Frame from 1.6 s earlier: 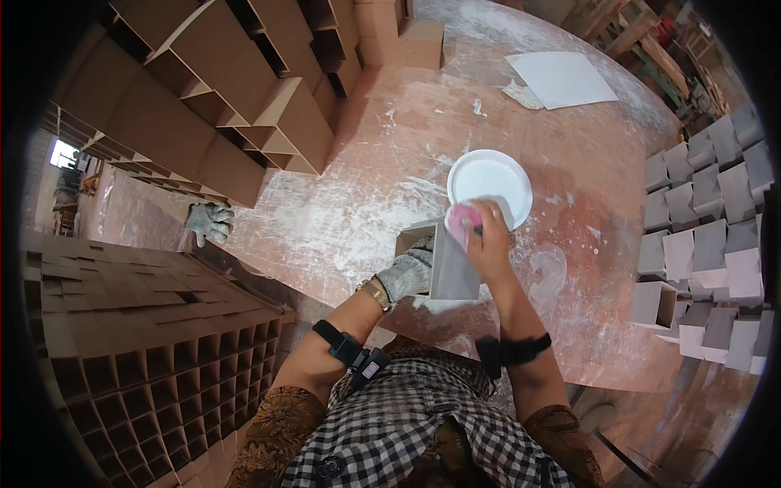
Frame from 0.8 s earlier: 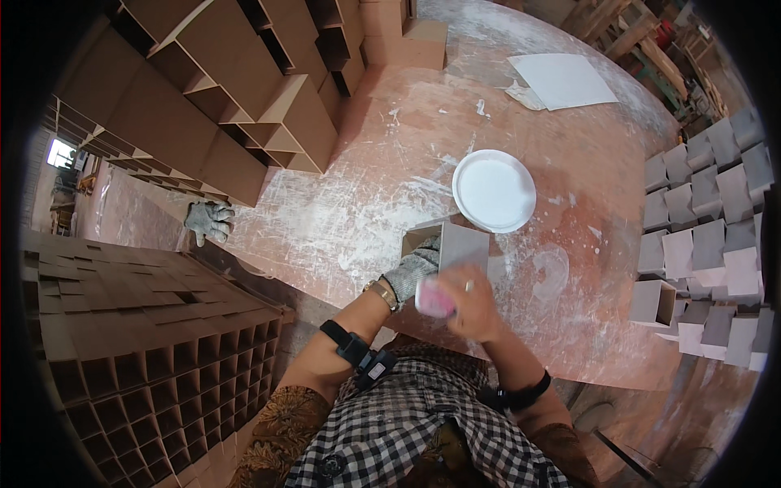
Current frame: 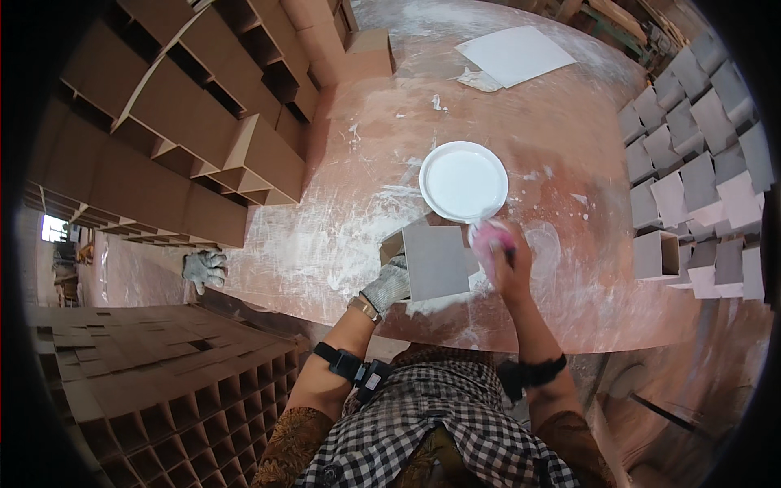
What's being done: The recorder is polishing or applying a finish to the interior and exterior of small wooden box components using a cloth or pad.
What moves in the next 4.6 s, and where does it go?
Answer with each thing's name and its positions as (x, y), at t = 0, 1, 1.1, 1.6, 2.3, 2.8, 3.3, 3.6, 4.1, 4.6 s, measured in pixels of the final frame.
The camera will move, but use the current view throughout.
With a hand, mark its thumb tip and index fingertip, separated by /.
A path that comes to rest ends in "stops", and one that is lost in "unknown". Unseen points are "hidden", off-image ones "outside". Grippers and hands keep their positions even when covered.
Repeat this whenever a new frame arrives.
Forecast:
pink cloth pad: (487, 242) (444, 221) (435, 220) (467, 321) (493, 268) (399, 324) (417, 238) (396, 245) (486, 298) (486, 289)
white-coated wooden box: (427, 261) (429, 259) (429, 260) (435, 257) (383, 254) (379, 252) (403, 276) (400, 281) (398, 276) (374, 245)
left hand: (422, 280)/(426, 264) (427, 278)/(432, 260) (431, 276)/(435, 258) (430, 277)/(435, 260) (391, 290)/(391, 254) (394, 289)/(401, 256) (415, 289)/(420, 277) (416, 295)/(420, 273) (405, 291)/(416, 274) (386, 256)/(386, 248)
right hand: (487, 242)/(488, 225) (449, 228)/(447, 207) (438, 227)/(434, 205) (470, 323)/(466, 309) (516, 242)/(506, 230) (411, 307)/(399, 283) (412, 226)/(406, 211) (400, 246)/(390, 232) (494, 282)/(486, 272) (495, 268)/(487, 262)

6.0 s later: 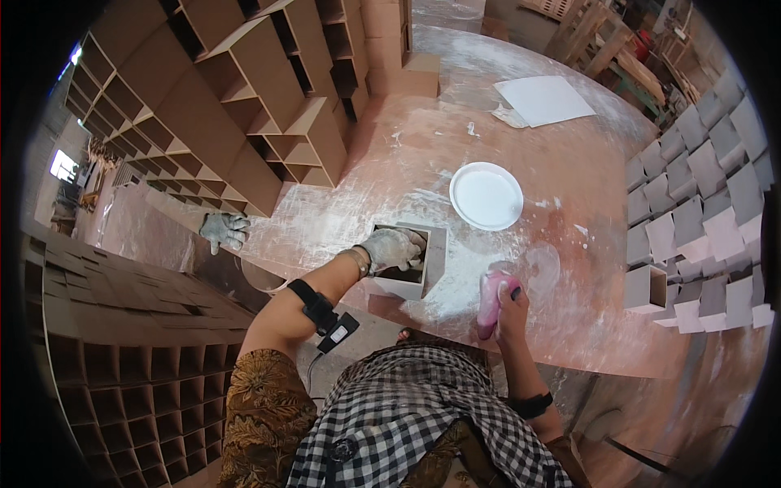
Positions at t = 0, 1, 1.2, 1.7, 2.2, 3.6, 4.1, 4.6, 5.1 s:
pink cloth pad: (493, 299) (492, 275) (474, 240) (428, 262) (436, 355) (423, 345) (514, 334) (520, 335) (602, 287)
white-coated wooden box: (408, 260) (411, 267) (422, 273) (415, 276) (412, 281) (419, 285) (406, 269) (426, 235) (563, 247)
left hand: (412, 256)/(419, 255) (390, 293)/(402, 276) (398, 299)/(411, 283) (400, 306)/(412, 287) (403, 314)/(411, 300) (399, 304)/(404, 295) (395, 295)/(403, 278) (422, 257)/(434, 238) (570, 248)/(577, 238)
right hand: (500, 284)/(497, 275) (498, 264)/(497, 247) (476, 244)/(478, 217) (436, 267)/(430, 243) (438, 353)/(437, 337) (428, 340)/(422, 327) (536, 318)/(530, 308) (542, 319)/(534, 308) (605, 297)/(614, 276)

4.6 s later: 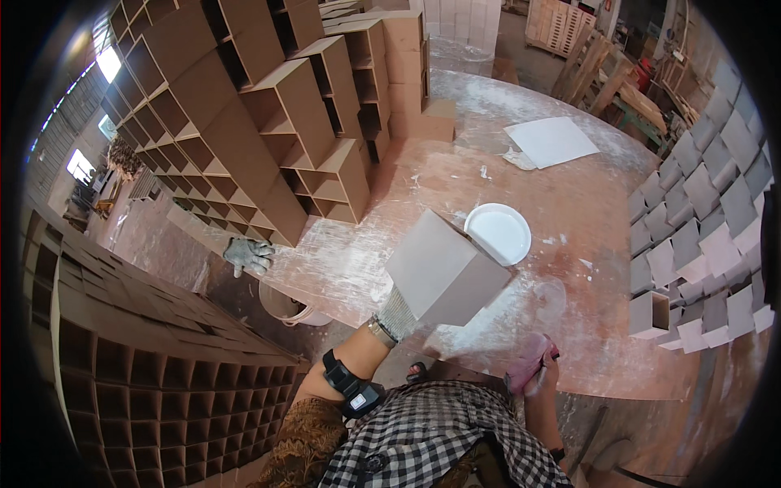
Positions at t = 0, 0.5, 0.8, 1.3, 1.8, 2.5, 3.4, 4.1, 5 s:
pink cloth pad: (528, 362) (602, 309) (611, 358) (659, 322) (642, 380) (630, 402) (618, 426) (615, 425) (615, 339)
white-coated wooden box: (444, 268) (566, 276) (587, 279) (624, 279) (642, 271) (656, 313) (651, 300) (658, 305) (677, 309)
left hand: (441, 287)/(450, 271) (572, 277)/(579, 268) (581, 266)/(589, 266) (623, 295)/(626, 287) (639, 291)/(638, 273) (650, 320)/(648, 314) (656, 309)/(652, 301) (661, 317)/(656, 311) (621, 348)/(619, 335)
right hand: (549, 347)/(542, 337) (605, 318)/(612, 298) (615, 359)/(623, 340) (656, 330)/(669, 312) (640, 383)/(645, 372) (634, 398)/(638, 392) (627, 420)/(627, 415) (626, 419)/(624, 413) (632, 320)/(623, 310)

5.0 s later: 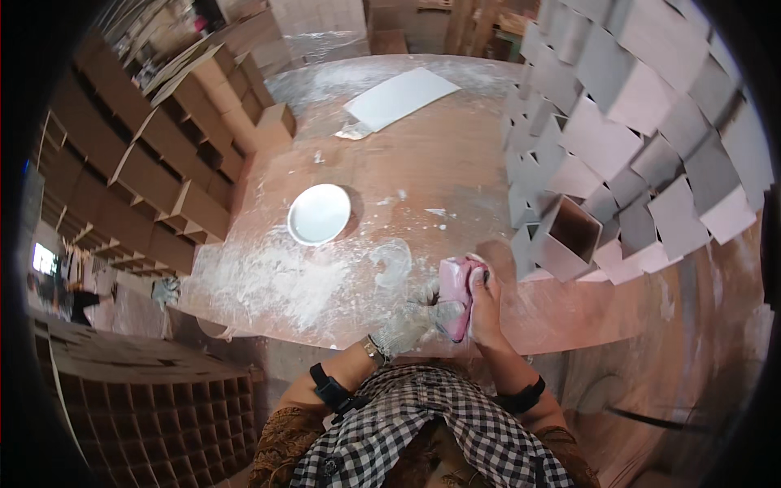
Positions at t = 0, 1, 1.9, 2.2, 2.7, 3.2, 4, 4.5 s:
pink cloth pad: (455, 294) (297, 260) (290, 310) (298, 312) (301, 326) (306, 325) (315, 326) (309, 329)
left hand: (454, 305)/(462, 288) (283, 251)/(312, 246) (266, 299)/(282, 294) (290, 312)/(305, 309) (293, 323)/(305, 322) (300, 326)/(308, 328) (307, 325)/(319, 323) (301, 330)/(312, 330)
right hand: (480, 266)/(469, 255) (260, 322)/(245, 305) (230, 445)/(228, 443) (140, 434)/(138, 432) outside outside/(186, 485) outside/(195, 487) outside

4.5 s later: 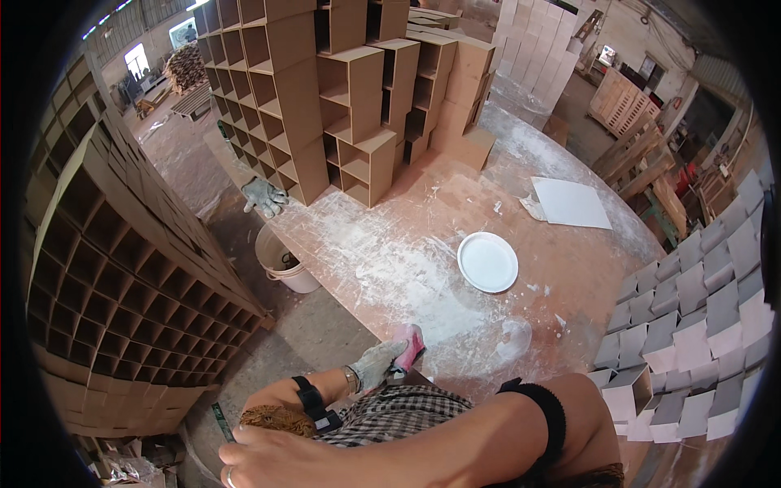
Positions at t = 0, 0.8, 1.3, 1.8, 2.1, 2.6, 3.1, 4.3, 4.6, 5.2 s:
pink cloth pad: (409, 346) (410, 351) (408, 349) (411, 350) (415, 342) (385, 319) (397, 298) (488, 334) (495, 339) (507, 348)
left hand: (404, 344)/(408, 348) (402, 345)/(407, 350) (400, 344)/(406, 347) (403, 344)/(407, 351) (413, 338)/(416, 341) (388, 314)/(392, 317) (404, 295)/(411, 297) (450, 299)/(465, 287) (425, 294)/(439, 289) (396, 144)/(399, 143)
right hand: outside outside outside outside (447, 339)/(422, 319) (524, 344)/(520, 335) (484, 332)/(478, 329) (512, 299)/(492, 278) (535, 279)/(515, 267) (539, 333)/(523, 322)

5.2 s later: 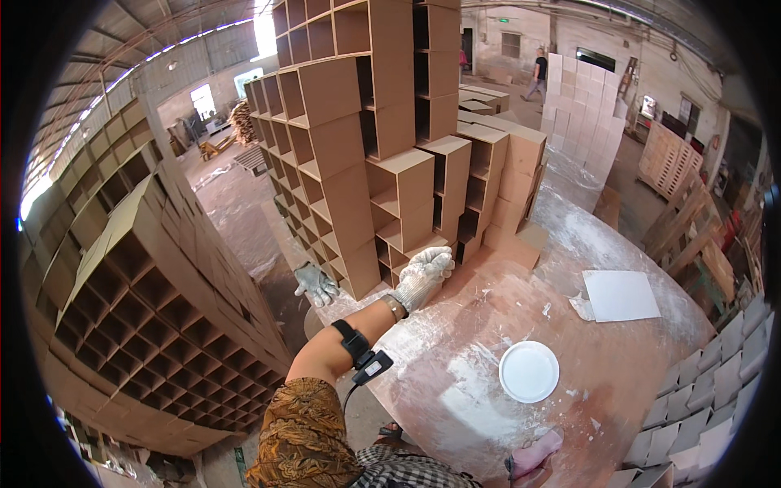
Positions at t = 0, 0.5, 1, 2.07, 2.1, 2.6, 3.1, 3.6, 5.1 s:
pink cloth pad: (535, 454) (521, 451) (539, 446) hidden hidden (510, 460) (512, 458) (506, 474) (547, 407)
plain brown wooden box: hidden hidden hidden hidden hidden hidden (482, 99) (434, 338) (464, 409)
plain brown wooden box: hidden hidden hidden hidden hidden hidden hidden (449, 307) (427, 327)
left hand: (445, 257)/(449, 254) (397, 187)/(400, 177) (335, 1)/(346, 5) (162, 106)/(163, 110) (162, 100)/(163, 104) outside (450, 71)/(452, 50) (418, 321)/(422, 321) (440, 396)/(452, 395)
right hand: (568, 441)/(554, 430) (554, 435)/(537, 427) (550, 439)/(539, 428) (497, 376)/(480, 374) (497, 373)/(480, 371) (533, 436)/(526, 422) (534, 454)/(531, 441) (529, 470)/(524, 458) (545, 402)/(550, 393)

